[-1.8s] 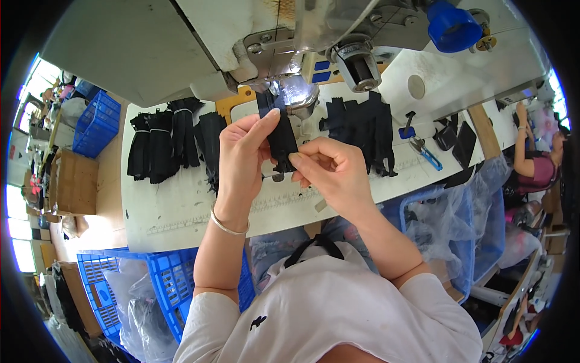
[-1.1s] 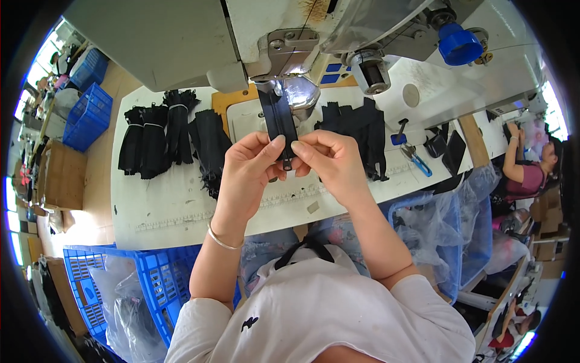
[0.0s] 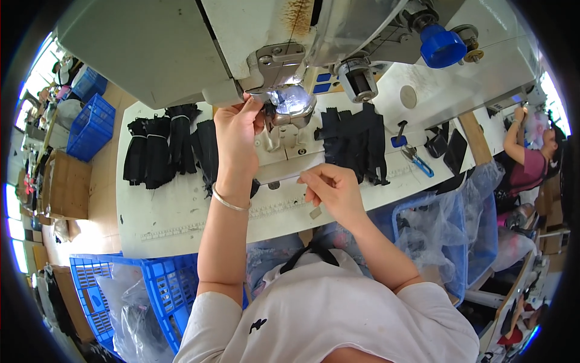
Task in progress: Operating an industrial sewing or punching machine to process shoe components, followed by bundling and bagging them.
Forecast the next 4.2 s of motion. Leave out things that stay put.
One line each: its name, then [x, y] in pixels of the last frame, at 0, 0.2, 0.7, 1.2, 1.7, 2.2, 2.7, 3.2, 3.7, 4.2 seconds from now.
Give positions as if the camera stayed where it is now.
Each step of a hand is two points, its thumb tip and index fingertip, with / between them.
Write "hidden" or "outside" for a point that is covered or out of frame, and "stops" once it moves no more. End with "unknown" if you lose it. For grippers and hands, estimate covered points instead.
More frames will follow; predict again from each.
black zipper piece: [263, 103] [261, 108] [218, 133] hidden hidden hidden hidden hidden hidden hidden
bunch of black zipper pieces: [207, 154] [207, 154] [207, 154] [245, 192] [259, 249] [328, 249] [328, 237] [334, 232] [336, 236] [312, 253]
white rubber band: hidden hidden hidden hidden hidden hidden hidden [405, 154] [378, 187] [341, 228]
left hand: [258, 96]/[257, 102] [256, 94]/[256, 99] [198, 151]/[198, 141] [236, 211]/[258, 182] [253, 244]/[258, 229] [327, 235]/[329, 214] [326, 233]/[334, 220] [331, 234]/[338, 225] [342, 251]/[352, 211] [306, 262]/[311, 240]
right hand: [304, 173]/[301, 182] [303, 169]/[295, 174] [227, 155]/[231, 166] [279, 237]/[275, 192] [288, 247]/[276, 222] [314, 214]/[308, 194] [399, 170]/[404, 155] [417, 162]/[424, 156] [377, 202]/[376, 201] [399, 242]/[387, 221]

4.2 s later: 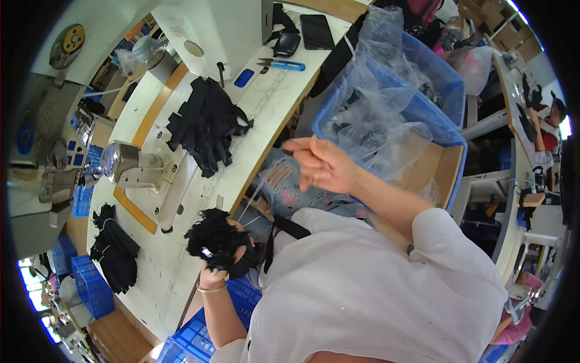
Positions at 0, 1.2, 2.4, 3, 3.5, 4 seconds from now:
bunch of black zipper pieces: [225, 243] [237, 245] [119, 243] [123, 242] stops
clear plastic bag: hidden hidden [376, 116] [375, 113] [391, 104] [408, 146]
left hand: [238, 250]/[235, 228] [245, 254]/[238, 239] [117, 248]/[109, 250] [350, 181]/[349, 176] [362, 148]/[351, 133] [377, 158]/[384, 147]
right hand: [300, 164]/[276, 156] [268, 236]/[226, 202] [393, 153]/[389, 138] [371, 154]/[367, 142] [407, 125]/[397, 120] [397, 157]/[389, 151]

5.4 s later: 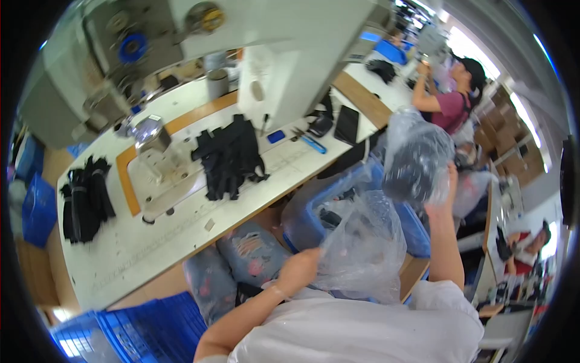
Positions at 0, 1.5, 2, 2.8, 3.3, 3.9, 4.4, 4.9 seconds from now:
bunch of black zipper pieces: [98, 191] [112, 177] [77, 292] [54, 301] outside outside stops
banded black zipper bundle: [89, 198] [100, 198] [68, 325] [69, 336] outside outside stops
banded black zipper bundle: [80, 207] [80, 207] [80, 207] [80, 207] [80, 207] [77, 195] [102, 172] outside
banded black zipper bundle: [71, 213] [71, 213] [71, 213] [71, 213] [71, 213] [79, 213] [91, 180] outside
clear plastic bag: [367, 240] hidden [53, 310] hidden outside outside stops
right hand: [430, 163]/[431, 154] [96, 175]/[113, 149] [85, 319]/[58, 281] unknown

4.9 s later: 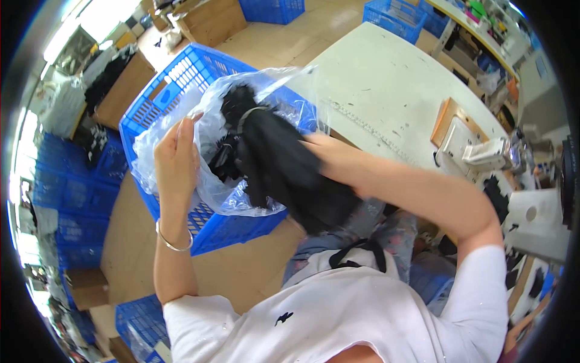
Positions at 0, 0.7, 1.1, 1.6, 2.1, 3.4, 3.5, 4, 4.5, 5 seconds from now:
pile of loose black zippers: [497, 198] [497, 198] [497, 198] [474, 232] [500, 207] [489, 210] stops
clear plastic bag: [249, 136] [274, 160] stops
clear plastic bag: hidden [447, 314] [447, 314] [447, 314] [447, 314] [447, 314] [450, 310] [463, 320] [451, 297] [461, 320]
left hand: [186, 117]/[201, 117] [153, 158]/[121, 142] [476, 225]/[486, 209] [467, 231]/[479, 219] [469, 230]/[481, 220] [436, 324]/[435, 323] [393, 335]/[396, 336] [447, 297]/[444, 295] [436, 292]/[448, 300] [432, 282]/[430, 286]
right hand: [286, 146]/[278, 160] [342, 218]/[339, 213] [479, 262]/[485, 251] [475, 229]/[488, 205] [487, 218]/[486, 223] [440, 349]/[450, 343] [451, 320]/[454, 318] [452, 317]/[454, 318] [435, 328]/[449, 327] [478, 351]/[481, 350]

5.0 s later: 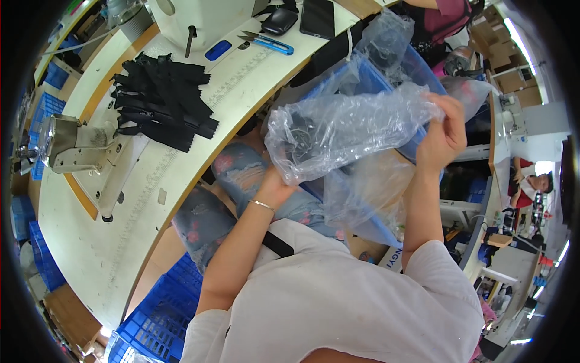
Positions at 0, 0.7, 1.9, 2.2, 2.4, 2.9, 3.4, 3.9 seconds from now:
clear plastic bag: [349, 130] [344, 151] [359, 142] [338, 138] [331, 147] stops
thick banded stack of black fabric strips: [304, 145] [313, 147] [448, 173] [376, 139] [267, 141] [131, 229] [121, 236] [114, 210]
left hand: [284, 155]/[293, 151] [292, 159]/[296, 163] [330, 116]/[314, 112] [323, 138]/[305, 117] [239, 170]/[238, 155] [153, 260]/[135, 235] [124, 274]/[132, 241] [125, 239]/[123, 216]
right hand: [425, 104]/[427, 99] [360, 157]/[346, 131] [464, 175]/[442, 156] [398, 146]/[380, 123] [281, 148]/[270, 112] [137, 237]/[121, 179] [114, 235]/[101, 195] [116, 216]/[99, 161]

